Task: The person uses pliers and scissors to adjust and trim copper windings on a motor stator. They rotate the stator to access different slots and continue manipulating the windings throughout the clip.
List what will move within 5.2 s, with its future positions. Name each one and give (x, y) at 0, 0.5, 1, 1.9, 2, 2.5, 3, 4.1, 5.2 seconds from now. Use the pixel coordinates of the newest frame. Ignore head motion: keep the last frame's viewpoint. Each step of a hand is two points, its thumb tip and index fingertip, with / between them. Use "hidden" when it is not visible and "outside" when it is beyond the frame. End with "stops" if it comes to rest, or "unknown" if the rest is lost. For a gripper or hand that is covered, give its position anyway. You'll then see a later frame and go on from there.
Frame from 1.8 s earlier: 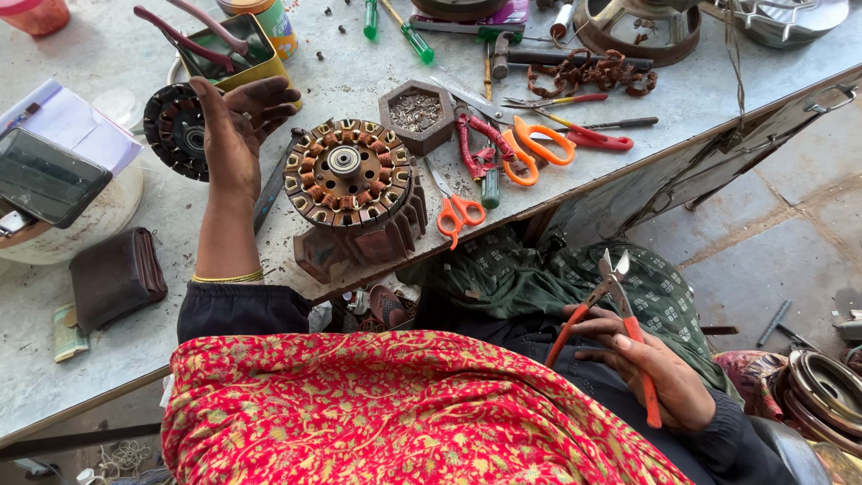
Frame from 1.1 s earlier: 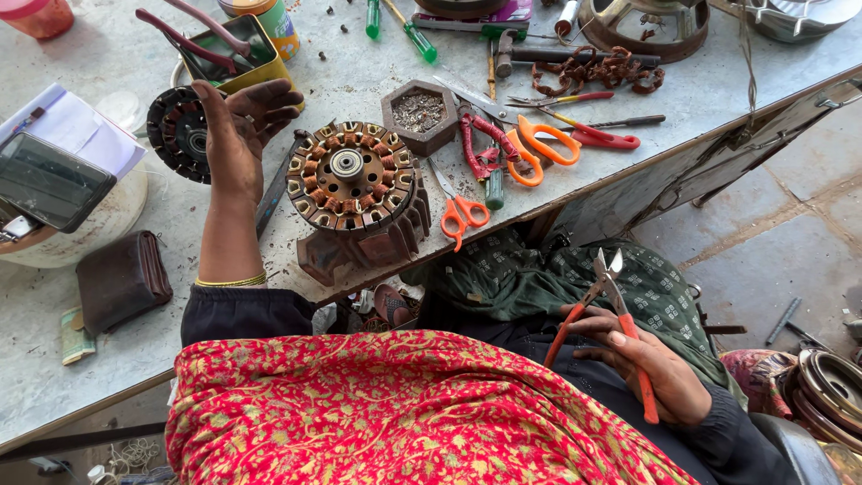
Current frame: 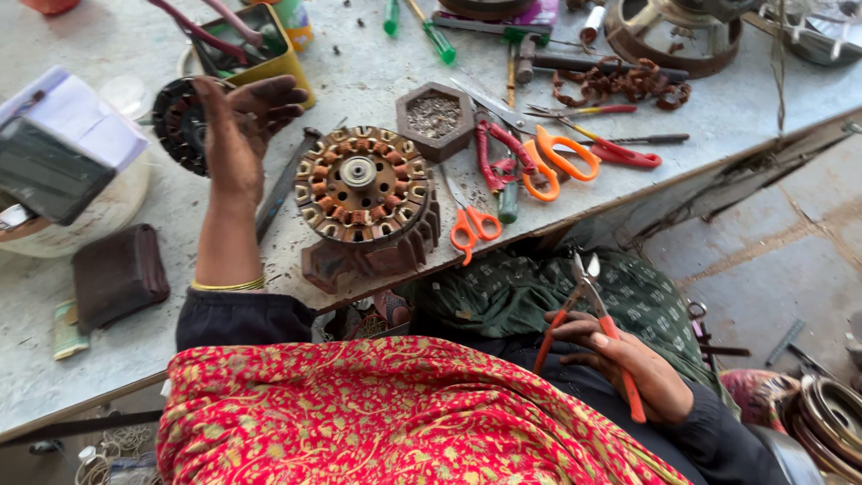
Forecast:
orange-handled cutting pliers: (587, 299) (579, 300) (577, 298) (579, 299) (580, 299) (580, 297) (576, 296) (541, 356) (576, 256)
left hand: (191, 87)/(289, 85) (189, 90)/(287, 86) (187, 92)/(285, 86) (183, 85)/(285, 82) (183, 87)/(285, 83) (188, 87)/(288, 83) (193, 89)/(285, 82) (163, 89)/(217, 38) (140, 87)/(179, 64)
right hand: (599, 337)/(558, 335) (592, 334)/(553, 336) (590, 334)/(552, 335) (592, 333)/(553, 336) (593, 332)/(554, 335) (593, 331)/(554, 333) (591, 334)/(550, 336) (590, 417)/(512, 351) (583, 301)/(558, 257)

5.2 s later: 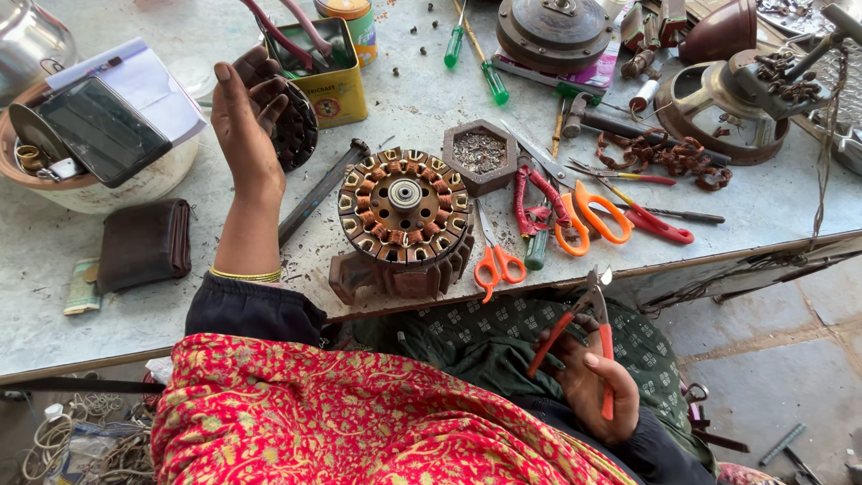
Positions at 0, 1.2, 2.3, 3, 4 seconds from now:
orange-handled cutting pliers: (589, 314) (567, 313) (550, 329) (852, 405) (830, 446)
left hand: (222, 72)/(260, 59) (209, 69)/(241, 41) (245, 74)/(256, 40) (140, 158)/(173, 138) (249, 243)/(264, 239)
right hand: (589, 361)/(569, 311) (559, 366)/(546, 318) (555, 374)/(522, 335) (760, 437)/(816, 354) outside/(763, 392)

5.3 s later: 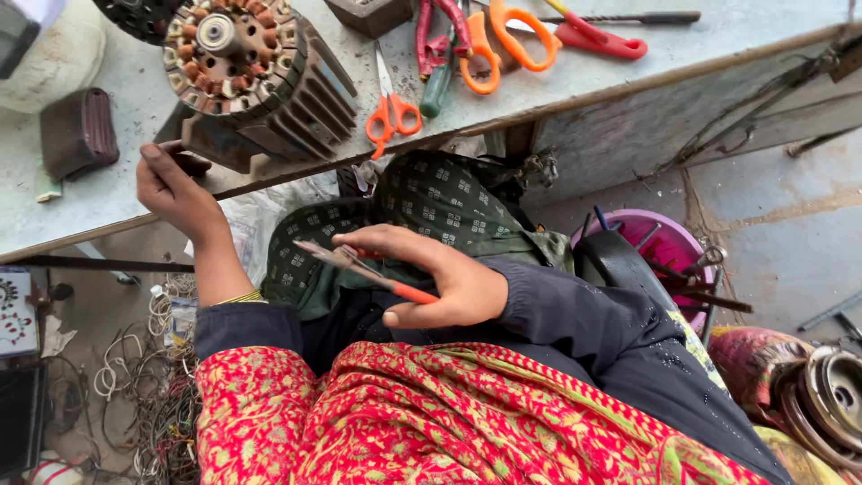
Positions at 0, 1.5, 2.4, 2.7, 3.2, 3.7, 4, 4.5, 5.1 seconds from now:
orange-handled cutting pliers: (370, 269) (425, 197) (447, 170) (447, 166) (440, 156) (449, 142) (449, 127) (450, 144) (454, 197)
motor stator with copper windings: (229, 47) (229, 47) (229, 47) (256, 52) (307, 67) (282, 68) (282, 70) (278, 59) (264, 58)
finned brown motor housing: (272, 119) (272, 119) (272, 119) (299, 128) (344, 144) (334, 148) (332, 151) (328, 142) (306, 133)
left hand: (148, 155)/(187, 155) (135, 144)/(178, 140) (152, 51)/outside (173, 54)/(204, 56) (230, 65)/(272, 46) (323, 158)/(243, 20) (331, 152)/(239, 22) (341, 133)/(219, 15) (435, 220)/(455, 190)
right hand: (390, 324)/(344, 240) (442, 269)/(387, 198) (453, 235)/(418, 164) (453, 225)/(420, 159) (446, 213)/(416, 156) (450, 196)/(423, 143) (454, 185)/(428, 128) (448, 209)/(423, 147) (466, 255)/(432, 194)

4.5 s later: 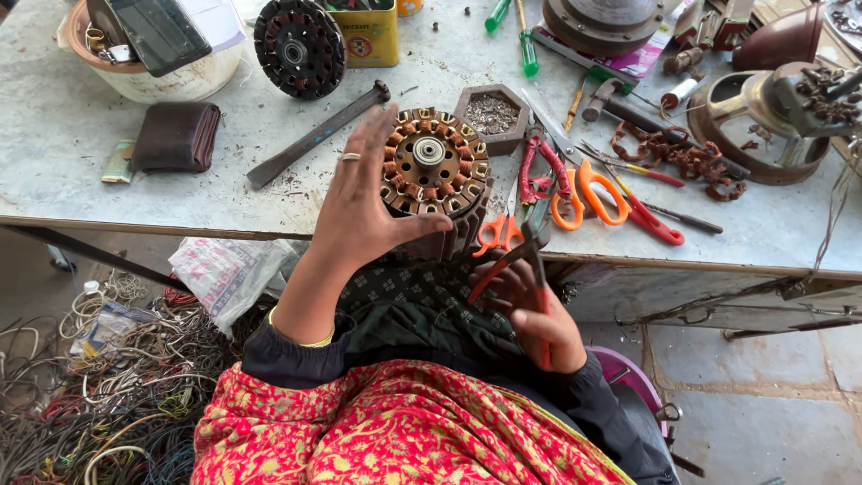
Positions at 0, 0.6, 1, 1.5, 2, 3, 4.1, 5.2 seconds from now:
orange-handled cutting pliers: (525, 264) (522, 310) (527, 347) (506, 308) (514, 268) (575, 203) (575, 209) (526, 222)
motor stator with copper windings: (431, 162) (429, 161) (429, 161) (429, 161) (429, 161) (447, 151) (447, 140) (445, 153)
left hand: (448, 230)/(390, 110) (517, 331)/(530, 307) (516, 359)/(534, 347) (500, 335)/(509, 303) (403, 160)/(392, 109) (463, 163)/(438, 98) (471, 165)/(434, 95) (416, 108)/(400, 76)
right hand: (517, 320)/(493, 255) (516, 364)/(488, 297) (549, 417)/(480, 342) (528, 385)/(473, 310) (527, 331)/(506, 259) (598, 242)/(600, 206) (601, 255)/(582, 206) (553, 281)/(542, 221)

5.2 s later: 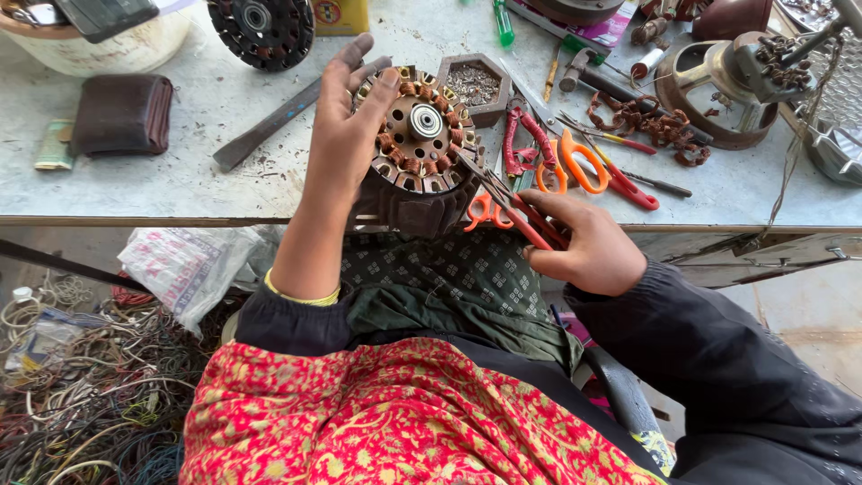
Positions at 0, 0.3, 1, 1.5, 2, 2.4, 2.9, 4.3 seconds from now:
orange-handled cutting pliers: (505, 199) (499, 197) (518, 187) (519, 204) (519, 215) (512, 210) (505, 189) (496, 264)
motor stator with copper windings: (419, 129) (417, 128) (419, 142) (423, 151) (417, 152) (412, 154) (419, 134) (419, 142)
left hand: (388, 79)/(366, 43) (376, 80)/(366, 30) (431, 100)/(409, 87) (452, 102)/(422, 87) (463, 128)/(421, 91) (457, 153)/(420, 86) (450, 110)/(420, 72) (445, 106)/(435, 92)
right hand: (535, 257)/(520, 197) (527, 259)/(523, 188) (551, 235)/(548, 189) (551, 248)/(546, 210) (572, 257)/(524, 204) (571, 250)/(521, 215) (533, 246)/(519, 176) (510, 309)/(487, 237)

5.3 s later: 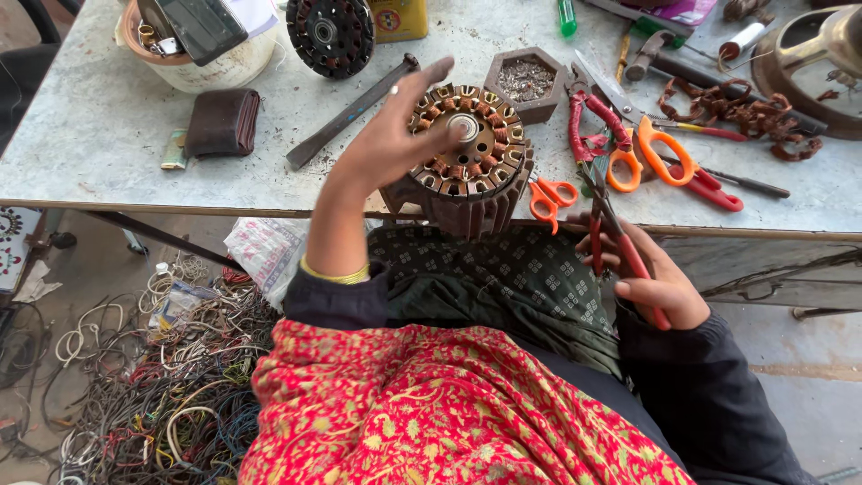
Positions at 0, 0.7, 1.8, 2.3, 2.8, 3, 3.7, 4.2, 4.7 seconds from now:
orange-handled cutting pliers: (606, 222) (580, 226) (559, 260) (570, 242) (666, 215) (678, 211) (679, 207) stops
left hand: (463, 136)/(452, 59) (486, 205)/(429, 103) (478, 221)/(415, 79) (495, 205)/(417, 88) (492, 213)/(422, 105) (487, 215)/(437, 135) (472, 212)/(458, 184) (473, 212)/(450, 173) (488, 216)/(424, 79)
right hand: (623, 291)/(594, 217) (608, 290)/(560, 228) (560, 312)/(561, 241) (581, 300)/(604, 217) (646, 282)/(707, 195) (659, 277)/(725, 190) (656, 272)/(721, 186) (659, 275)/(725, 186) (663, 275)/(734, 184)

